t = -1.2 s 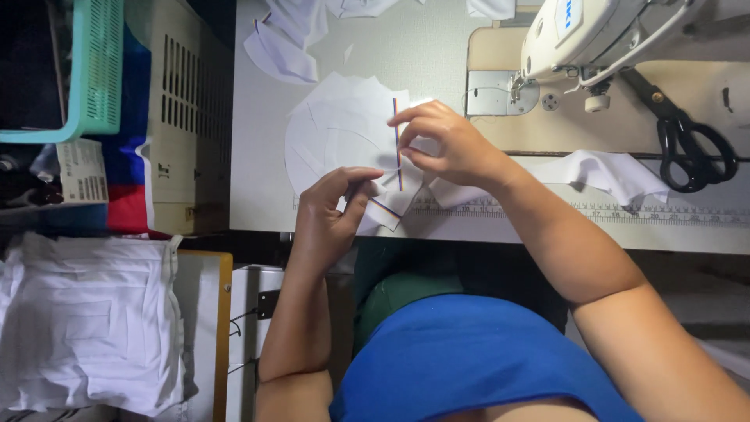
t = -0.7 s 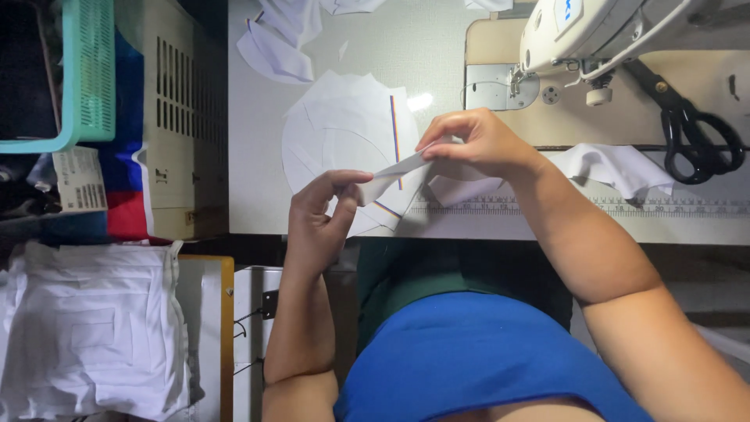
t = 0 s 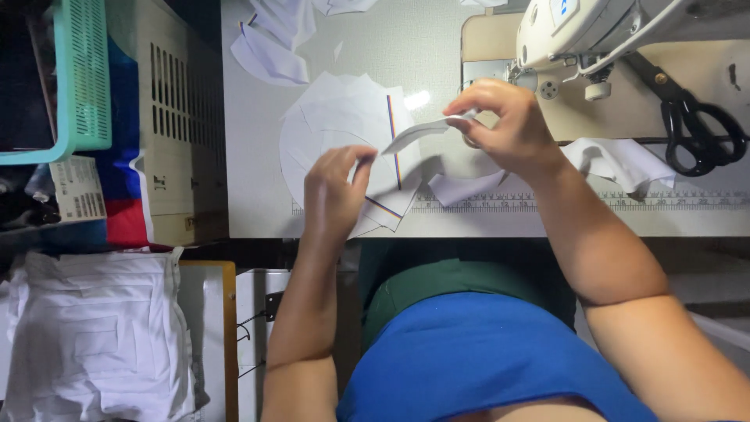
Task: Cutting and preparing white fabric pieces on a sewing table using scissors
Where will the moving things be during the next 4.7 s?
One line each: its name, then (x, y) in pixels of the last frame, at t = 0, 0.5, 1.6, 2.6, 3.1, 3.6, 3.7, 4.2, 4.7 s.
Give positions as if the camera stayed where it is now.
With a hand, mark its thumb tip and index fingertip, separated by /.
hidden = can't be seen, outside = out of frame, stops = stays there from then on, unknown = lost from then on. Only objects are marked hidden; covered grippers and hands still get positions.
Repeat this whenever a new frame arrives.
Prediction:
black scissors: (682, 111) (682, 111) (682, 111) (696, 94) (672, 101) (687, 227) (651, 264) (584, 253) (631, 246)
white fabric piece with striped trim: (422, 131) (398, 154) (383, 142) stops
narrow white fabric scrap: (463, 188) hidden (454, 189) (460, 186) (453, 198) (451, 197) (457, 192) (478, 203) (478, 168)
white fabric panel: (616, 164) (616, 164) (616, 164) (612, 157) (601, 164) (577, 174) (598, 170) (636, 162) (629, 160)
left hand: (370, 160)/(373, 156) (362, 120)/(370, 122) (390, 150)/(406, 135) (445, 196)/(445, 191) (462, 207)/(455, 203) (457, 202)/(458, 200) (468, 194)/(468, 191) (478, 203)/(474, 206) (488, 182)/(501, 162)
right hand: (447, 123)/(447, 114) (427, 186)/(421, 183) (475, 186)/(474, 175) (697, 125)/(707, 105) (677, 148)/(695, 111) (701, 274)/(691, 247) (708, 334)/(641, 299) (624, 301)/(565, 290) (633, 288)/(627, 262)

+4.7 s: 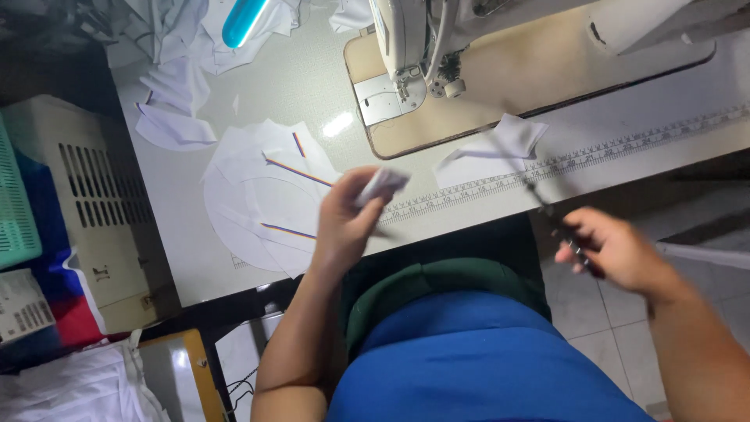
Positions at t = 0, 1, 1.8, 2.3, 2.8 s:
black scissors: (551, 215) (539, 70) (515, 142) stops
narrow white fabric scrap: (382, 184) (408, 128) stops
white fabric panel: (498, 147) (467, 180) (260, 302) (253, 261) (256, 251)
left hand: (384, 199)/(390, 177) (466, 189)/(462, 184) (216, 296)/(212, 284) (206, 227)/(203, 223) (211, 215)/(213, 215)
right hand: (568, 252)/(557, 229) (559, 118)/(564, 91) (300, 279)/(292, 272) (276, 247)/(265, 231) (275, 236)/(268, 220)

